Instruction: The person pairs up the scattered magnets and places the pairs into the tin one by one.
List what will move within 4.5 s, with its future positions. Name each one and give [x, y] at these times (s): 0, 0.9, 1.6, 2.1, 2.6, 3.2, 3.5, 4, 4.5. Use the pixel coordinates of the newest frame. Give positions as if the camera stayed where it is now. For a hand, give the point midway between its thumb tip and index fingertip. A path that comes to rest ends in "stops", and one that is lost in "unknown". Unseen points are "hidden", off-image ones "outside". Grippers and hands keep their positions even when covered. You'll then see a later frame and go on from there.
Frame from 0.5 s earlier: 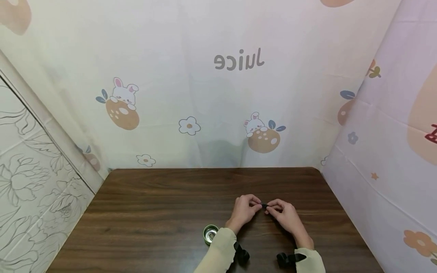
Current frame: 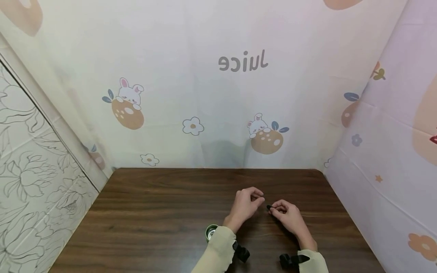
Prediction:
pair of small black magnets: [269, 207] [271, 207] [270, 207] [269, 206] [260, 208] [249, 210] [243, 211] [231, 214] [226, 217]
left hand: [271, 198] [230, 202] [221, 222] [219, 232] [221, 237] stops
right hand: [279, 210] [279, 210] [278, 211] [278, 209] [271, 207] [260, 210] [250, 213] [238, 218] [234, 221]

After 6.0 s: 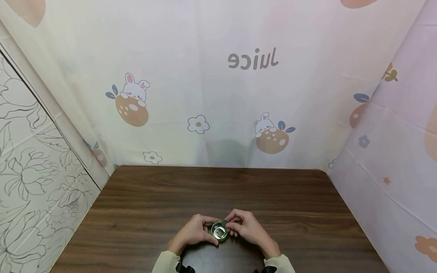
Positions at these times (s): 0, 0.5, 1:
pair of small black magnets: [224, 223] [223, 224] [219, 232]

